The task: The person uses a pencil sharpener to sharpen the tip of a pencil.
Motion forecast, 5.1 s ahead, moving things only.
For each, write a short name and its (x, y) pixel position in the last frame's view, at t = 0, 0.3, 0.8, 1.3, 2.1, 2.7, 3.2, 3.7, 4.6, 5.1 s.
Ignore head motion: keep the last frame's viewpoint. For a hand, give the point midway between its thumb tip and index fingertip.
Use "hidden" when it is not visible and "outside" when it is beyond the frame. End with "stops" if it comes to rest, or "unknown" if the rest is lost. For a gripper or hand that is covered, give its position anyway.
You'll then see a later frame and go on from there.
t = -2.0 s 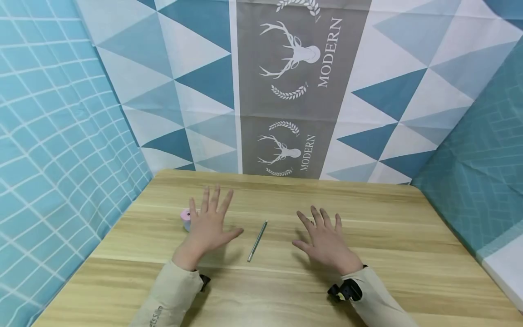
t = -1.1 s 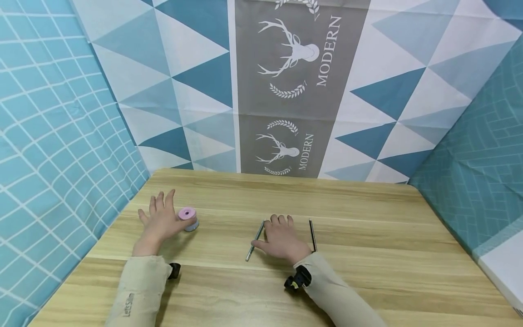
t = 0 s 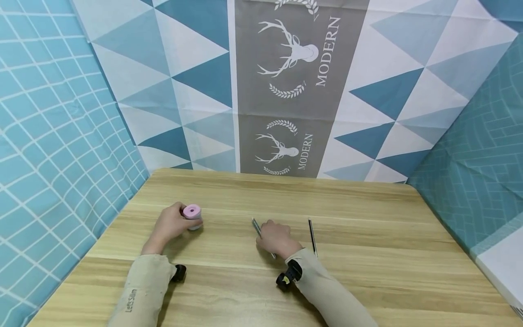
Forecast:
pale blue pencil sharpener with pink top: (193, 216) (198, 210) (236, 219) (255, 232) (258, 232) (259, 234) (262, 234) stops
dark green pencil: (263, 239) (267, 229) (285, 219) (292, 225) (289, 230) (287, 233) (288, 234) (288, 237) stops
left hand: (188, 220) (194, 214) (231, 225) (251, 235) (259, 229) (260, 231) (262, 231) stops
right hand: (257, 240) (260, 232) (280, 224) (288, 227) (288, 233) (280, 238) (279, 240) (280, 241) stops

